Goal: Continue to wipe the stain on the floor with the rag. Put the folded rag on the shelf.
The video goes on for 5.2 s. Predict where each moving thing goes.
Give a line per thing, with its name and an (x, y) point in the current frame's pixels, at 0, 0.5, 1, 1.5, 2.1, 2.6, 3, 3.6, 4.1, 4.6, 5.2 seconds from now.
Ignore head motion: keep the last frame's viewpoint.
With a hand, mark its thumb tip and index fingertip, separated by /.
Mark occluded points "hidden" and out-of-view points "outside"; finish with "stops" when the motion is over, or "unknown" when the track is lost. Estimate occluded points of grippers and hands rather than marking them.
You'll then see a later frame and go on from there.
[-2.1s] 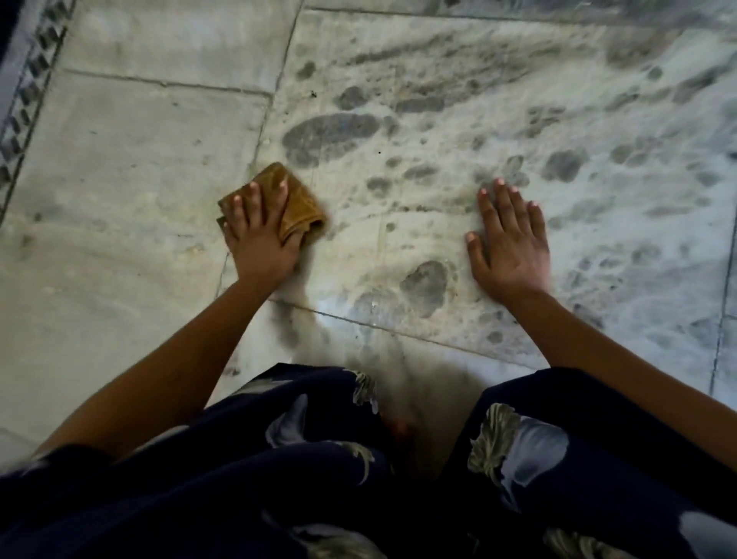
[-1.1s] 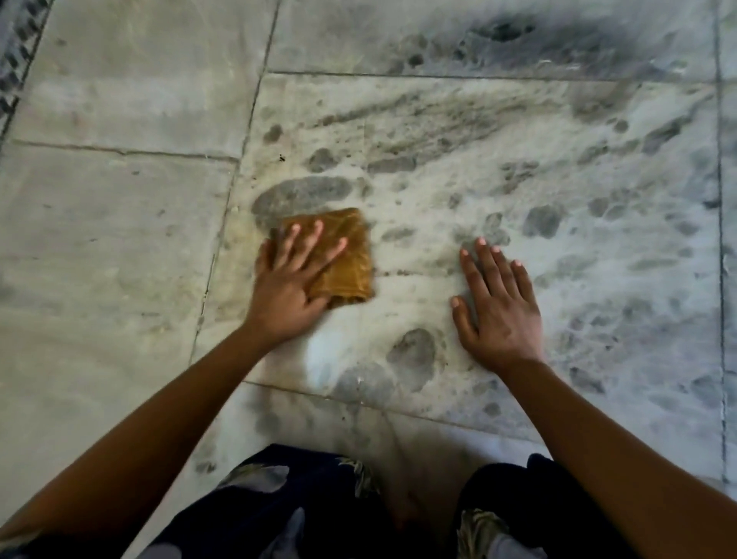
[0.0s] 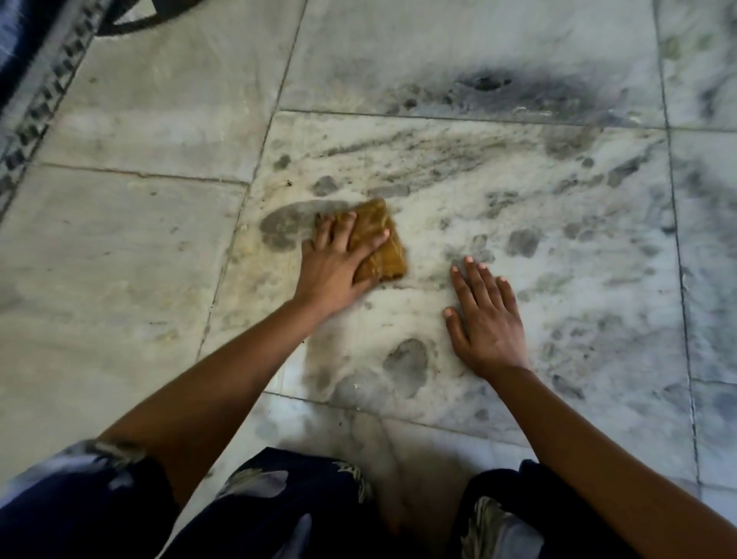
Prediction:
brown patterned rag: (364, 240) (306, 253) (342, 353) (356, 269) (353, 186) hidden hidden hidden hidden hidden hidden
left hand: (378, 276)/(381, 228) (330, 279)/(324, 236) (349, 354)/(343, 313) (348, 248)/(375, 254) (335, 154)/(370, 171) unknown
right hand: (448, 307)/(457, 267) (447, 308)/(455, 264) (448, 312)/(469, 269) (467, 271)/(489, 230) (460, 119)/(478, 98) unknown

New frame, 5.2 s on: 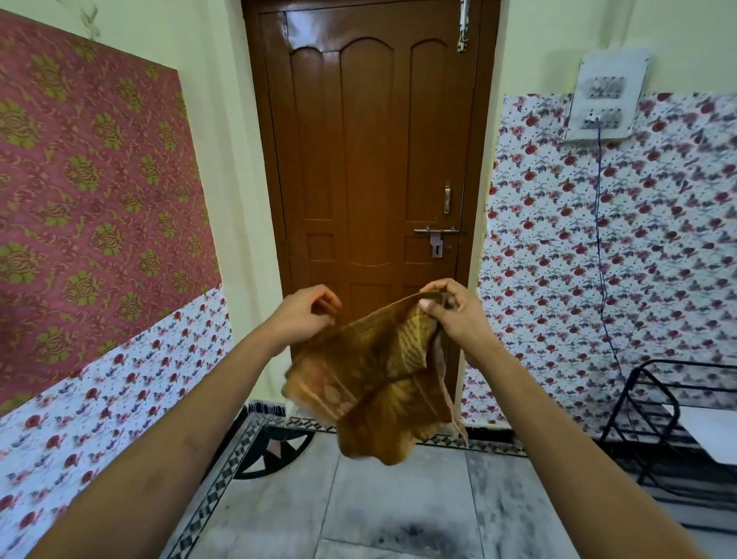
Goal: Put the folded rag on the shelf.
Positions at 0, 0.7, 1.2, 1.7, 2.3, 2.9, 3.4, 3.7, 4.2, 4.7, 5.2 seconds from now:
brown patterned rag: (378, 378) (370, 372) (371, 355) (392, 411) (354, 403) (351, 388) (306, 379) (311, 377) (330, 395) (356, 383) (348, 401)
left hand: (332, 318)/(342, 308) (404, 297)/(392, 287) (332, 269)/(326, 266) (343, 302)/(347, 305) (359, 318)/(363, 315) (343, 300)/(352, 301) (303, 269)/(316, 271) (254, 278)/(264, 280) (292, 295)/(291, 294) (285, 299)/(294, 297) (352, 324)/(346, 318)
right hand: (420, 301)/(421, 293) (410, 312)/(424, 287) (425, 343)/(429, 340) (395, 339)/(377, 321) (362, 328)/(367, 338) (357, 362)/(360, 349) (338, 391)/(339, 363) (387, 333)/(386, 330) (383, 308)/(385, 318) (414, 315)/(416, 325) (357, 327)/(352, 333)

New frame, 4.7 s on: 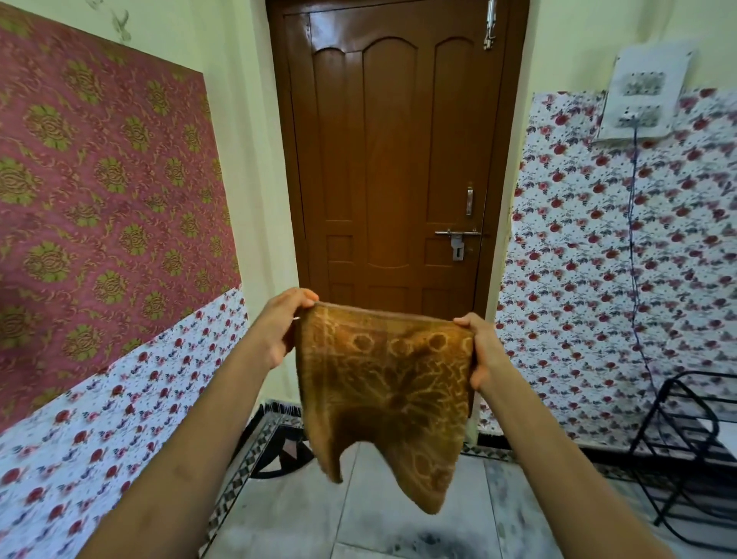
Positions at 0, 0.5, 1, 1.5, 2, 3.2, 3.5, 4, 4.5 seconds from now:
brown patterned rag: (386, 392) (376, 411) (369, 393) (392, 403) (384, 364) (383, 400) (389, 398) (382, 390) (367, 382)
left hand: (312, 303)/(322, 302) (381, 330)/(375, 324) (358, 315)/(365, 307) (387, 351)/(377, 323) (393, 306)/(394, 312) (387, 354)/(381, 360) (388, 376)/(381, 359) (387, 388)/(378, 349) (360, 361)/(367, 349)
right hand: (446, 322)/(448, 333) (386, 334)/(380, 339) (377, 333)/(392, 328) (377, 330)/(371, 332) (419, 362)/(421, 380) (391, 361)/(387, 367) (401, 363)/(393, 360) (386, 369)/(386, 353) (374, 362)/(369, 354)

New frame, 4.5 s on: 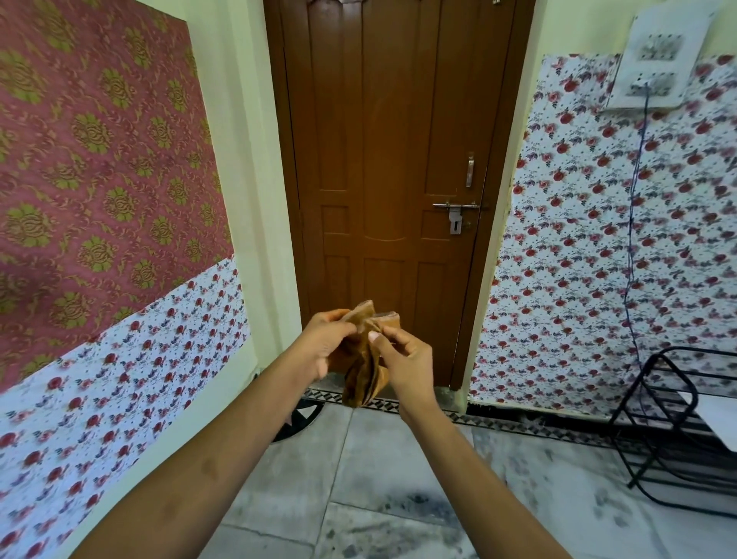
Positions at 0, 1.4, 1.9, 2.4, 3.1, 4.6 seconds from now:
brown patterned rag: (365, 353) (436, 354) (486, 376) (628, 397) outside outside
left hand: (358, 332)/(365, 320) (426, 340)/(411, 331) (470, 356)/(457, 341) (610, 381)/(583, 370) outside (733, 403)/(718, 401)
right hand: (373, 332)/(368, 325) (455, 349)/(450, 349) (506, 366)/(504, 368) (651, 387)/(649, 389) outside outside

